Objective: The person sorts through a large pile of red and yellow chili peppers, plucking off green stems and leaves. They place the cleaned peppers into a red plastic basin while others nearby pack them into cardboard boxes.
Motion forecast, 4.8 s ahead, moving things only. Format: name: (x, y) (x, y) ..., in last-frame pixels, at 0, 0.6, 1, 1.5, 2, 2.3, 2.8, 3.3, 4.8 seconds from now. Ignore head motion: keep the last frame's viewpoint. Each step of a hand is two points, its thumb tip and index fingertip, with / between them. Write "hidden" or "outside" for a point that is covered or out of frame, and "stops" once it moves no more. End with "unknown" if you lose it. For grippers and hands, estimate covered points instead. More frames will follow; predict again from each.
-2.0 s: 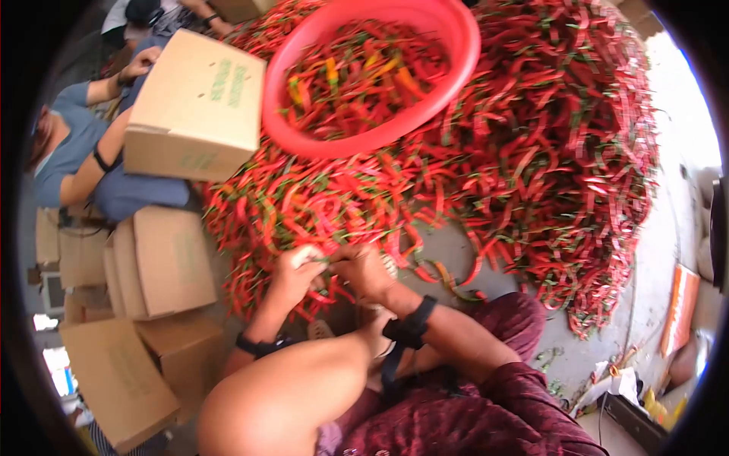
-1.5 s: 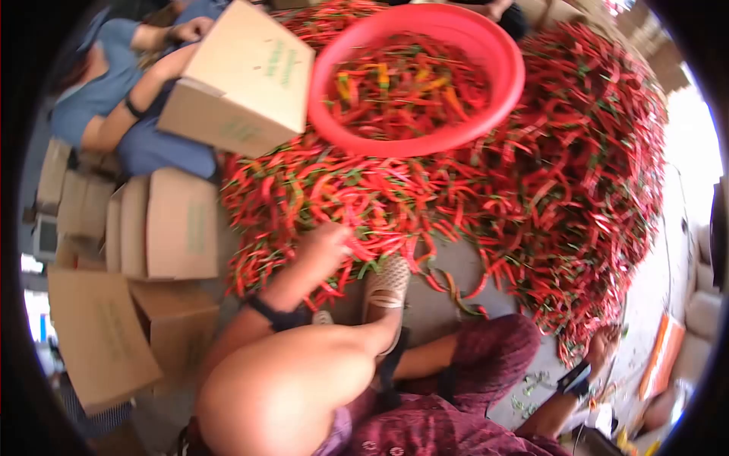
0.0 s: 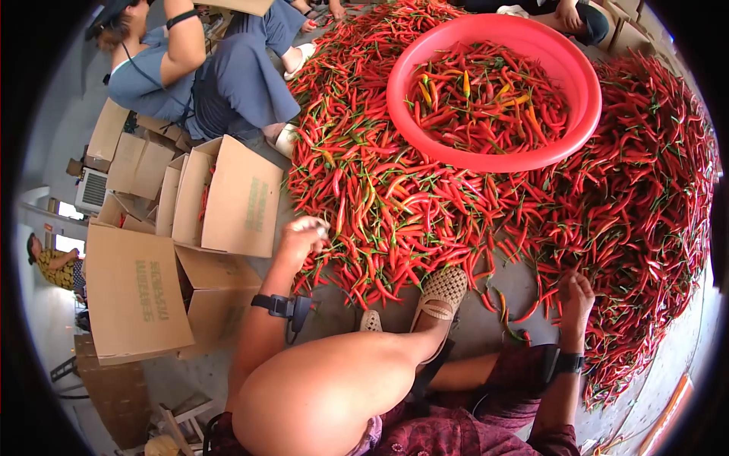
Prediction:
left hand: (327, 234)/(329, 232) (347, 380)/(347, 382) (370, 349)/(368, 351) (393, 303)/(389, 301) (405, 303)/(402, 298) (401, 311)/(399, 307) (401, 315)/(401, 309) (395, 313)/(397, 308) (407, 325)/(408, 319)
right hand: (574, 277)/(570, 274) (561, 278)/(557, 274) (579, 281)/(578, 278) (586, 208)/(605, 175) (569, 232)/(584, 203) (564, 231)/(576, 199) (505, 273)/(509, 252) (578, 204)/(587, 193) (532, 282)/(543, 265)

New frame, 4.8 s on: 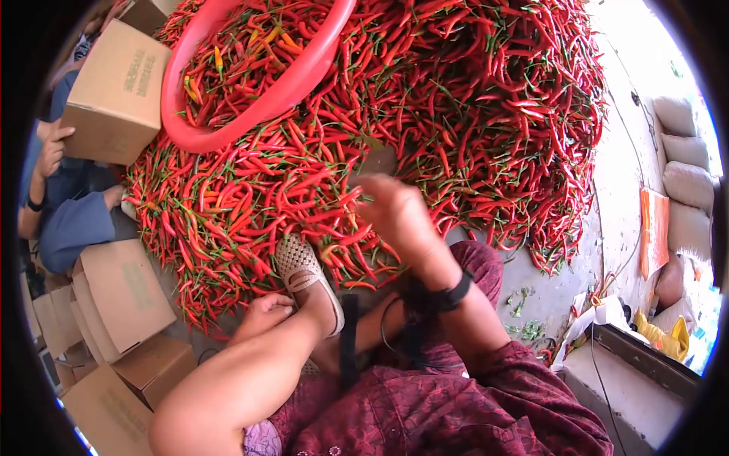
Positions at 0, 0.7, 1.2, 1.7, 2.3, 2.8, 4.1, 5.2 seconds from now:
red chili pepper with green stem: hidden (422, 171) (392, 183) hidden hidden hidden hidden hidden
wilted green leaf: (370, 144) (370, 144) (370, 144) (370, 144) (367, 142) (397, 222) hidden hidden
left hand: (291, 311)/(291, 304) (288, 311)/(290, 305) (291, 313)/(293, 306) (276, 303)/(278, 294) (265, 288)/(267, 282) (331, 267)/(324, 215) (311, 236)/(305, 209) (263, 249)/(265, 241)
right hand: (366, 203)/(368, 179) (423, 156)/(421, 154) (399, 162)/(388, 164) (419, 156)/(429, 150) (372, 145)/(379, 145) (411, 211)/(400, 211) (553, 295)/(552, 294) (384, 197)/(378, 198)

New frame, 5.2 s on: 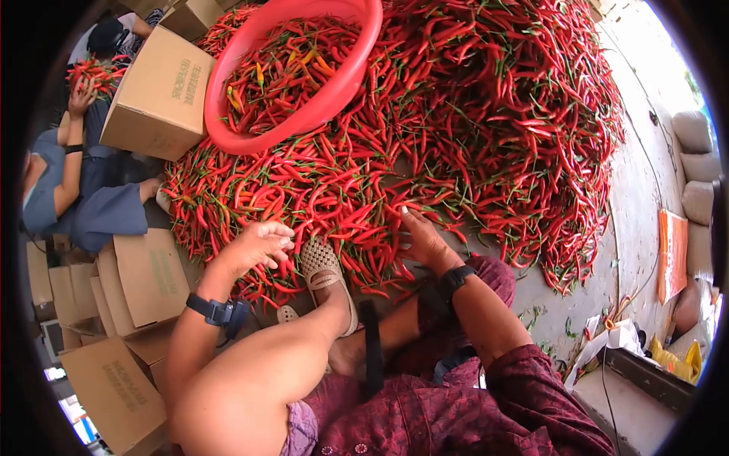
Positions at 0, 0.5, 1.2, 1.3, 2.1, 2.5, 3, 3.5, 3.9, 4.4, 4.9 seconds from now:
handful of red chili peppers: (382, 237) (321, 181) hidden hidden hidden hidden hidden hidden hidden hidden hidden
left hand: (289, 242)/(292, 237) (281, 282)/(284, 279) (287, 286)/(290, 282) (290, 285)/(293, 281) (299, 292)/(302, 288) (294, 293)/(297, 288) (305, 292)/(308, 288) (277, 208)/(274, 200) (282, 180)/(279, 174) (247, 190)/(248, 183) (231, 192)/(236, 194)
right hand: (402, 207)/(398, 210) (309, 190)/(325, 174) (384, 285)/(390, 276) (379, 312)/(383, 300) (350, 244)/(350, 252) (332, 203)/(326, 211) (319, 205)/(321, 212) (312, 221)/(312, 231) (317, 217)/(316, 225) (318, 216)/(312, 222) (308, 226)/(313, 228)

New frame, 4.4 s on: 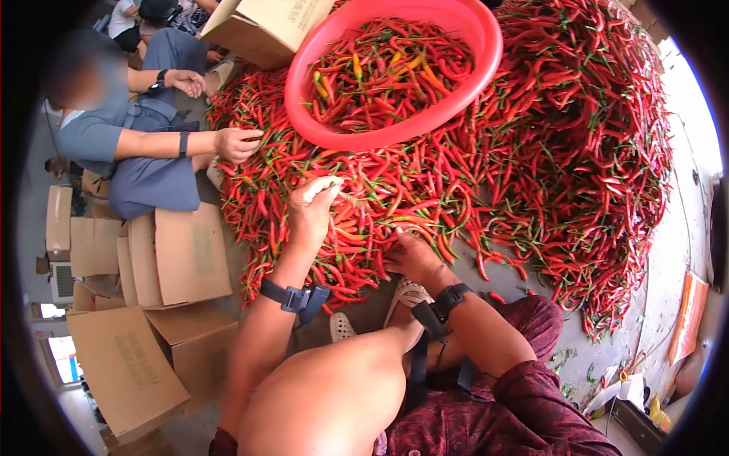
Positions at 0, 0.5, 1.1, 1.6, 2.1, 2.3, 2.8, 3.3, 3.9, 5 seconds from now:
large bunch of red chili peppers: hidden hidden (374, 209) (381, 217) (355, 220) (334, 220) (272, 209) (265, 213) hidden hidden
left hand: (335, 190)/(338, 182) (317, 189)/(321, 191) (329, 231)/(334, 231) (373, 279)/(376, 274) (345, 262)/(357, 265) (334, 254)/(344, 257) (258, 245)/(263, 246) (233, 224)/(227, 219) (273, 229)/(262, 200) (361, 272)/(364, 249)
right hand: (398, 229)/(387, 233) (387, 239)/(388, 239) (469, 179)/(475, 184) (451, 180)/(453, 192) (417, 193)/(399, 195) (400, 192)/(386, 193) (300, 208)/(299, 210) (311, 238)/(314, 217) (525, 251)/(515, 242) (648, 158)/(665, 152)

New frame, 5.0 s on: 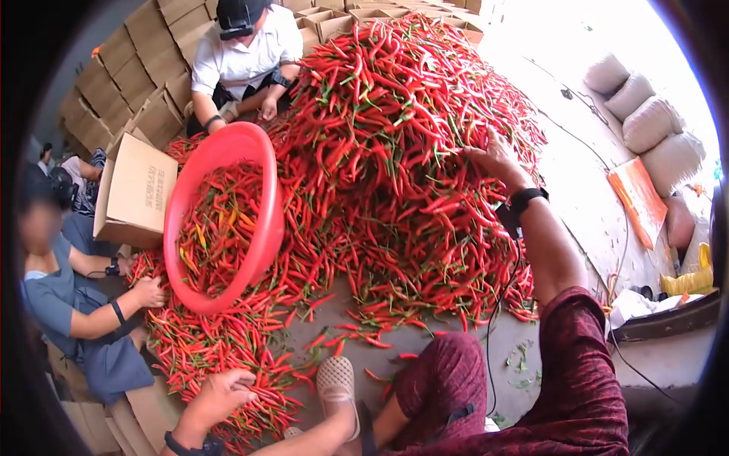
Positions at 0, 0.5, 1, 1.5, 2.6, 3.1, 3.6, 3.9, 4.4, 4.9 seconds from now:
green leafy sprig: hidden hidden hidden hidden hidden (427, 232) (427, 232) (401, 218) (453, 205) (357, 304)
left hand: (254, 398)/(252, 381) (257, 399)/(260, 389) (279, 402)/(281, 391) (304, 403)/(306, 390) (279, 415)/(280, 409) (289, 415)/(290, 406) (281, 414)/(281, 407) (284, 416)/(284, 409) (287, 403)/(289, 395) (347, 370)/(343, 341)
right hand: (469, 146)/(489, 121) (479, 162)/(495, 147) (468, 189)/(469, 179) (392, 286)/(402, 247) (455, 204)/(466, 196) (457, 216)/(467, 205) (415, 210)/(416, 205) (409, 217)/(404, 213) (453, 212)/(443, 208) (369, 319)/(356, 317)

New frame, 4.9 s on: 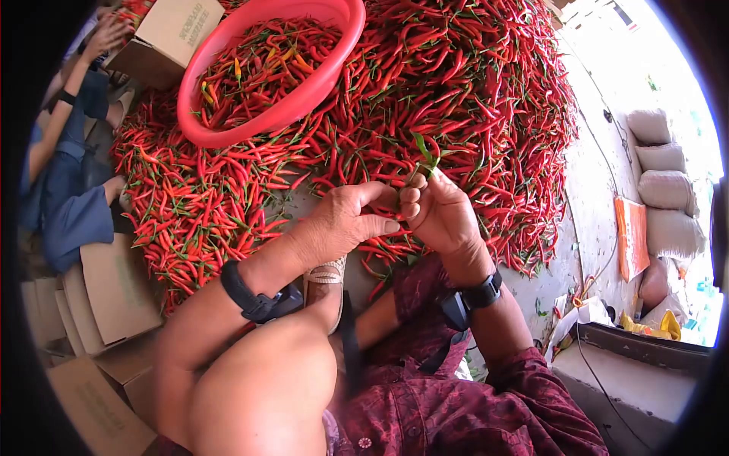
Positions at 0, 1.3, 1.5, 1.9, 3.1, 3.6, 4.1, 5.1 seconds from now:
green leafy sprig: (425, 156) (404, 232) (425, 233) (533, 280) hidden hidden hidden hidden
clump of red chili peppers: hidden hidden hidden hidden (491, 181) (489, 177) (402, 171) (382, 196)
left hand: (395, 223)/(393, 192) (384, 253)/(384, 250) (388, 260)/(388, 256) (314, 235)/(307, 235) (211, 222)/(206, 211) (272, 250)/(271, 235) (299, 263)/(295, 247) (292, 282)/(289, 274)
right hand: (439, 172)/(427, 165) (403, 254)/(405, 251) (414, 246)/(416, 243) (531, 294)/(529, 293) (499, 177)/(503, 175) (482, 182)/(493, 174) (382, 202)/(376, 179) (400, 180)/(400, 172)

